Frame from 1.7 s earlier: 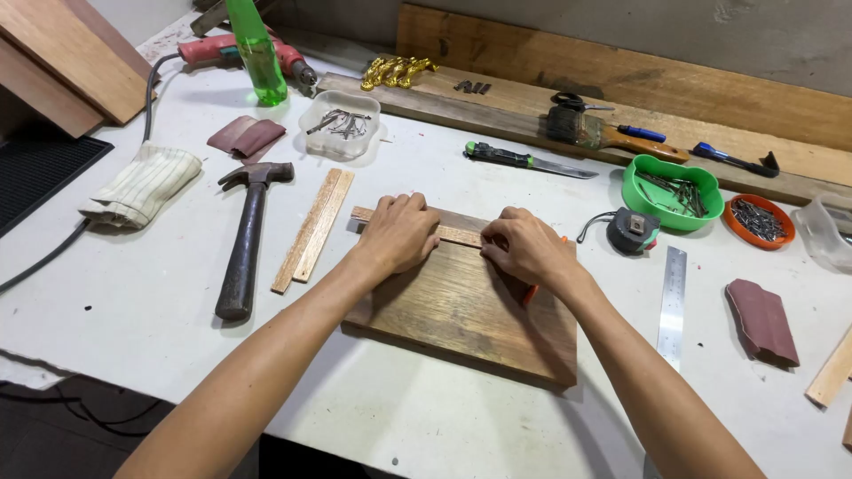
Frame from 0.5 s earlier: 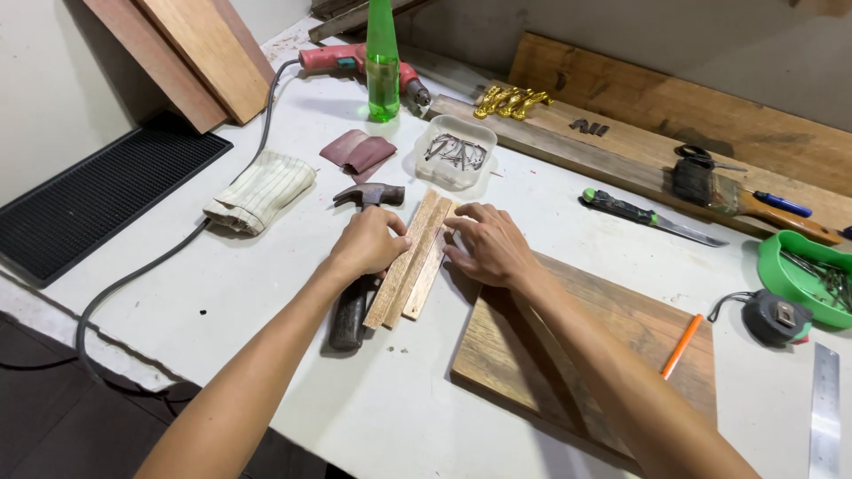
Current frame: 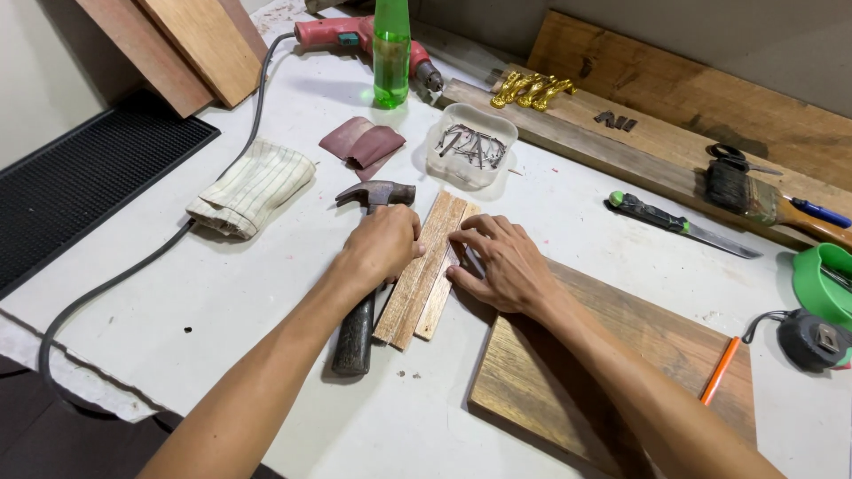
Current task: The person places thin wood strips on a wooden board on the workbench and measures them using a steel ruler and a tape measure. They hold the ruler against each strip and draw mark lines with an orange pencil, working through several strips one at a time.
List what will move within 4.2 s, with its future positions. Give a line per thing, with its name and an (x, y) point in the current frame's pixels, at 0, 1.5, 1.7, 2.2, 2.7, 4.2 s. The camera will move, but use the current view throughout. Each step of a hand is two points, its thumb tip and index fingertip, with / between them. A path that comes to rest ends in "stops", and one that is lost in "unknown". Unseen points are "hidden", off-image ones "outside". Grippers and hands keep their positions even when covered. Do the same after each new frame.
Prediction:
reddish-brown grained wood strip: (414, 263) (419, 268) (426, 264) (423, 283) stops
left hand: (425, 250)/(412, 245) (426, 271)/(414, 264) (424, 281)/(422, 259) (540, 316)/(562, 261) outside outside
right hand: (449, 271)/(453, 240) (460, 267)/(464, 250) (460, 271)/(461, 249) (645, 361)/(653, 322) outside outside

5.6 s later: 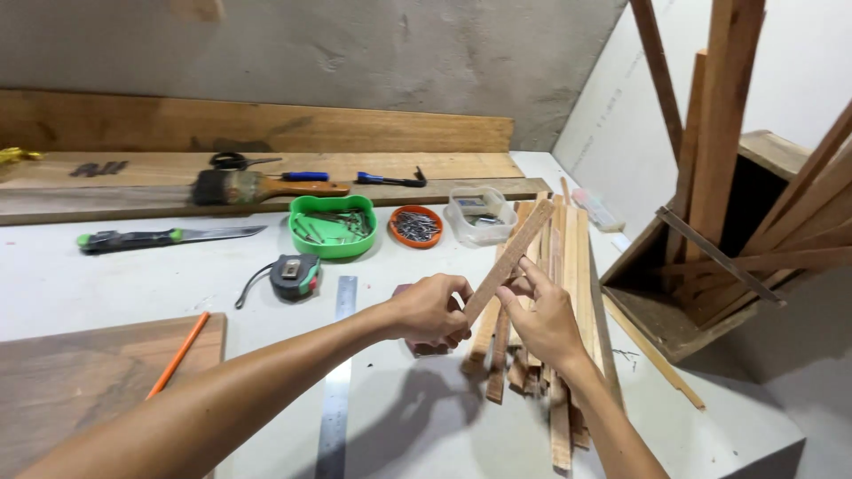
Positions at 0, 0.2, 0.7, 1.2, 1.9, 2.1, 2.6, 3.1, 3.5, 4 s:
pale thin wood strip: (507, 263) (443, 276) (205, 299) (2, 360) outside outside outside (27, 370) (16, 387) (15, 422)
left hand: (463, 319)/(467, 313) (413, 339)/(426, 330) (200, 358)/(228, 346) (6, 364)/(50, 348) outside (0, 379)/outside (8, 382)/(2, 360) (24, 383)/(24, 363) (24, 412)/(17, 394) (62, 432)/(63, 403)
right hand: (500, 291)/(515, 253) (442, 303)/(459, 258) (241, 321)/(252, 240) (129, 321)/(137, 315) (104, 360)/(116, 352) (103, 367)/(114, 360) (117, 357)/(127, 340) (138, 350)/(143, 341) (128, 364)/(143, 331) (80, 437)/(118, 338)

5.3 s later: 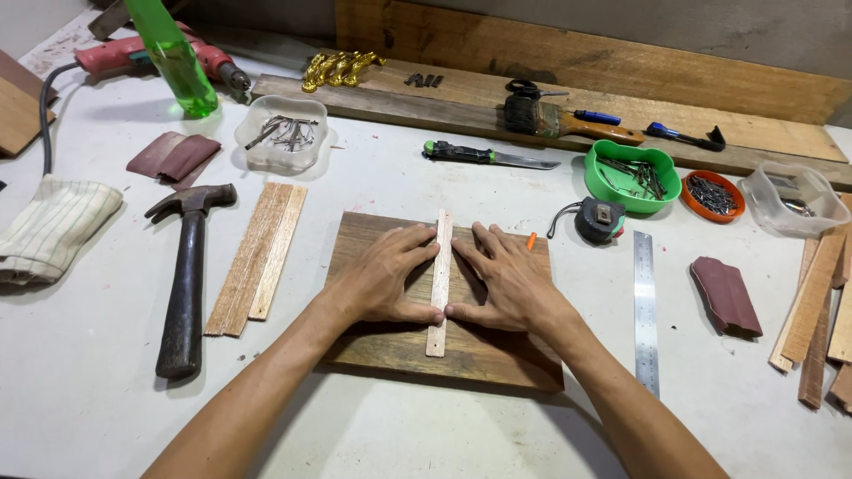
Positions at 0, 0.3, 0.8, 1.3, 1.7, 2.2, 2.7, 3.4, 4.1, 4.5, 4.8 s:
steel ruler: (646, 326) (646, 326) (646, 326) (646, 326) (646, 326) (643, 346) (650, 345) (655, 344) (666, 345) (565, 298) (418, 289)
left hand: (439, 328)/(433, 246) (441, 322)/(433, 242) (435, 313)/(434, 259) (480, 297)/(477, 268) (594, 321)/(587, 295) (651, 292)/(636, 301) (651, 291)/(643, 302) (661, 285)/(649, 295) (671, 289)/(649, 281) (589, 235)/(587, 263) (458, 231)/(460, 253)
right hand: (448, 319)/(457, 241) (445, 315)/(457, 239) (446, 307)/(455, 248) (540, 293)/(546, 257) (637, 321)/(648, 280) (663, 309)/(665, 316) (648, 295)/(639, 318) (681, 296)/(666, 317) (678, 298)/(678, 325) (588, 253)/(584, 282) (460, 261)/(459, 266)

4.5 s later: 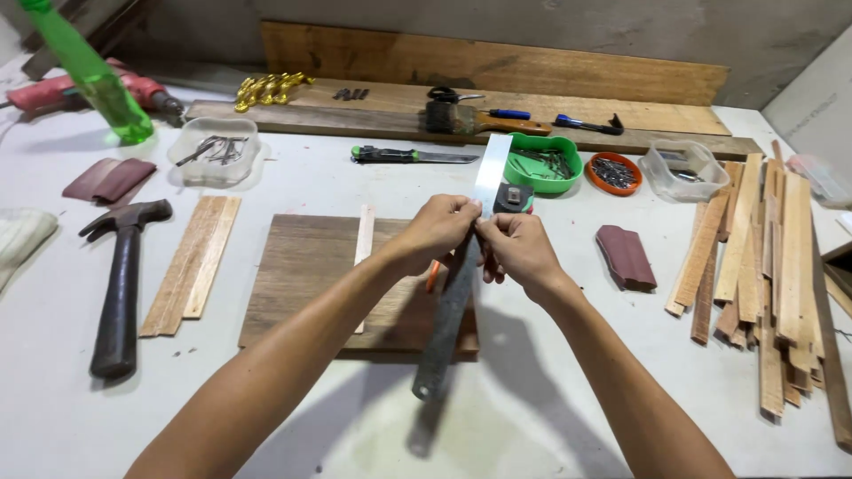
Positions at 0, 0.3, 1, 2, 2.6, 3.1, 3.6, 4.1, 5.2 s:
pale thin wood strip: (362, 263) (362, 263) (347, 266) (348, 246) stops
steel ruler: (465, 259) (335, 265) (279, 261) (290, 230) stops
orange pencil: (437, 266) (437, 266) (437, 266) (437, 266) (437, 266) (439, 255) (439, 224) (420, 238) (419, 243)
left hand: (480, 203)/(484, 229) (367, 208)/(373, 231) (328, 239)/(328, 226) (350, 249)/(350, 225) (348, 250)/(350, 227) (347, 254)/(352, 229) stops
right hand: (480, 219)/(480, 245) (373, 236)/(375, 243) (366, 257)/(373, 238) (423, 246)/(421, 238) (422, 245)/(422, 239) (439, 256)/(472, 273) (413, 239)/(417, 240) (397, 246)/(402, 246) (397, 250)/(403, 251)

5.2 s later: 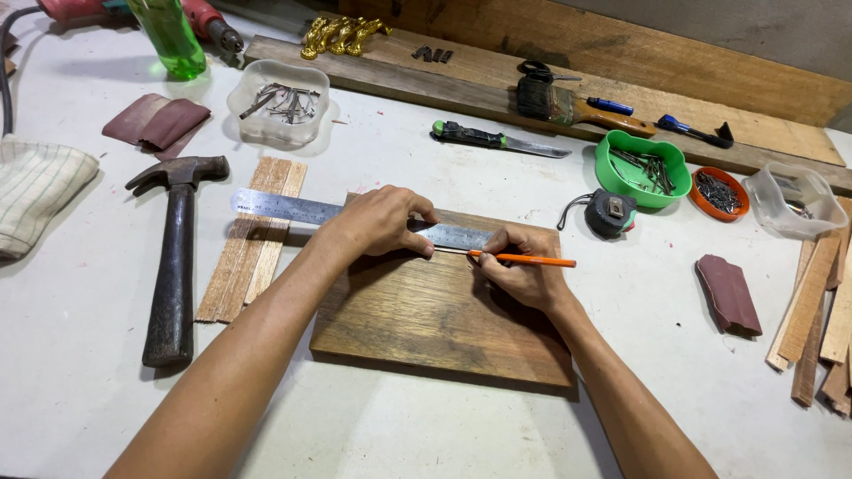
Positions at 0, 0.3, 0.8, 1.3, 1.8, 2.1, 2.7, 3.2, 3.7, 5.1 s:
steel ruler: (362, 221) (364, 222) (360, 216) (452, 333) (455, 325) stops
orange pencil: (522, 258) (535, 251) (559, 249) (526, 254) (530, 256) (525, 248) (518, 246) (517, 243) (518, 244) (511, 213)
left hand: (431, 258)/(431, 225) (432, 259)/(432, 225) (425, 198)/(423, 189) (459, 253)/(446, 220) (461, 244)/(446, 213) (458, 241)/(445, 207) (458, 241)/(435, 215) stops
right hand: (483, 256)/(489, 257) (496, 246)/(498, 248) (555, 217)/(517, 213) (492, 235)/(492, 234) (492, 236)/(493, 235) (487, 235)/(492, 239) (481, 234)/(486, 238) (481, 233)/(485, 237) (476, 240)/(485, 247) (478, 234)/(478, 233)

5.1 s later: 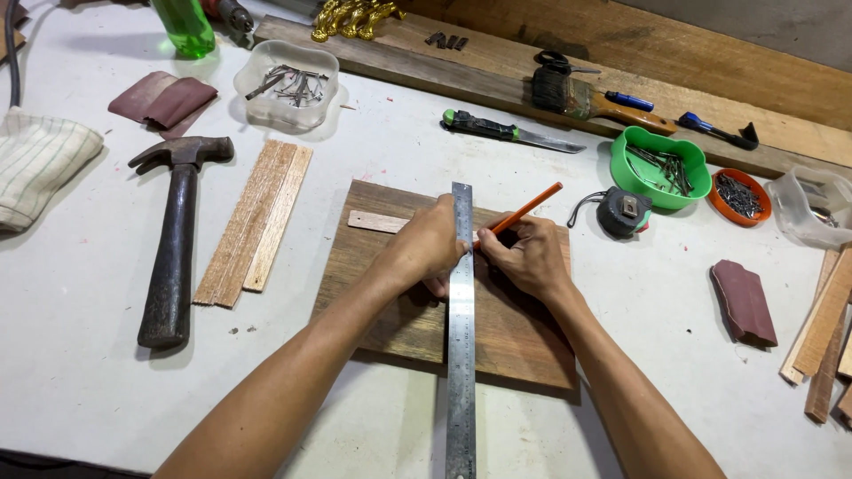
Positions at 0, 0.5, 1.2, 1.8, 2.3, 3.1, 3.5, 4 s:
steel ruler: (462, 326) (462, 329) (464, 339) (502, 357) (697, 399) stops
orange pencil: (519, 213) (523, 214) (527, 256) (529, 273) (529, 273) (529, 273) (529, 273) hidden
left hand: (467, 238)/(447, 212) (466, 241)/(448, 215) (469, 255)/(457, 233) (513, 259)/(511, 235) (683, 309)/(677, 289) (687, 356)/(670, 324) (653, 328)/(618, 326) (489, 263)/(472, 256)
right hand: (484, 233)/(485, 232) (484, 225)/(483, 225) (509, 271)/(533, 299) (546, 291)/(557, 238) (674, 375)/(700, 303) (669, 367)/(696, 328) (645, 349)/(656, 325) (501, 271)/(503, 246)

